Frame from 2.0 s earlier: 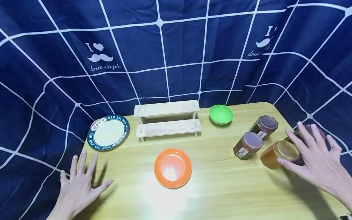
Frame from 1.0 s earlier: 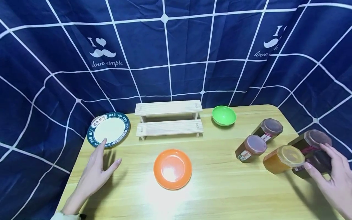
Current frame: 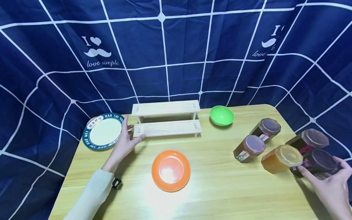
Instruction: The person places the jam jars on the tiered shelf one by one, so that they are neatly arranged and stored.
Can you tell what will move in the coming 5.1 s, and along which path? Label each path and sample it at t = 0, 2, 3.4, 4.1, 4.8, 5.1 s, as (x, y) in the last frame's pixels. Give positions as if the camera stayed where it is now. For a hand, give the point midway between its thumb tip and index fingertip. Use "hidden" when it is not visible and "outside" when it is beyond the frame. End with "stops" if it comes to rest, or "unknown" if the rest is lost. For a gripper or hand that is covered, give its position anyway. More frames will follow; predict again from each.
dark purple jam jar with purple label: (315, 163) (313, 131) (206, 106) (174, 102) (158, 97) (155, 99)
left hand: (139, 125) (147, 120) stops
right hand: (328, 164) (321, 130) (216, 102) (181, 96) (165, 92) (162, 94)

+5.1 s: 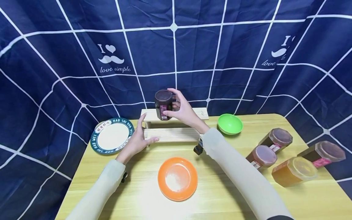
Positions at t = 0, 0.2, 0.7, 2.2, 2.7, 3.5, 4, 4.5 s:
right hand: (171, 100) (170, 100) (173, 100) (225, 114) (262, 125) (312, 155) (321, 164) (309, 170)

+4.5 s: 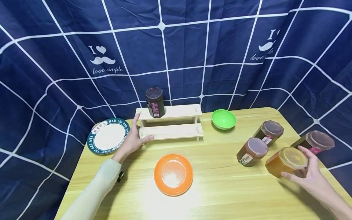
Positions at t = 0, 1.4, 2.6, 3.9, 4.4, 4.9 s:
yellow-orange jam jar: (286, 162) (289, 161) (268, 119) (203, 99) (191, 99) (185, 99)
right hand: (300, 160) (303, 159) (281, 117) (211, 95) (198, 94) (191, 94)

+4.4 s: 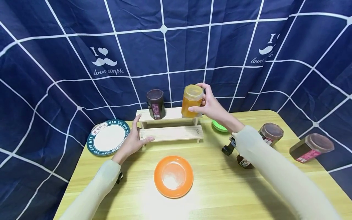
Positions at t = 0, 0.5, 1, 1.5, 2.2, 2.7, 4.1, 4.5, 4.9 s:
yellow-orange jam jar: (192, 101) (186, 102) (182, 103) stops
red jam jar with pale lid: (250, 156) (250, 156) (250, 156) (250, 156) (250, 156) (250, 156) (251, 154) (249, 155) (243, 154)
right hand: (199, 96) (192, 97) (187, 98) (193, 94) (233, 93) (261, 124) (260, 153) (258, 152) (253, 150)

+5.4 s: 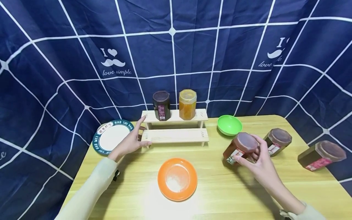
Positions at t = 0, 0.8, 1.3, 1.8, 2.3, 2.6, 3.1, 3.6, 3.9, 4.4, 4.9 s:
red jam jar with pale lid: (240, 149) (203, 136) (179, 132) (165, 129) (156, 129) (153, 129) stops
right hand: (250, 147) (211, 133) (185, 129) (170, 126) (161, 126) (159, 126) (161, 127) (171, 124) (181, 123) (208, 119) (231, 120)

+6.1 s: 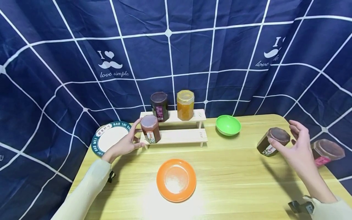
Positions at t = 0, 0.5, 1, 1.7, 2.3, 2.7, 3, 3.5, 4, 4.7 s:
dark brown jam jar with white and pink label: (273, 142) (273, 142) (274, 141) (271, 144) (261, 151) (252, 149) (243, 146) (225, 143) (203, 137) (181, 132)
right hand: (289, 130) (289, 136) (284, 140) (280, 142) (271, 146) (261, 144) (251, 142) (232, 139) (210, 134) (187, 129)

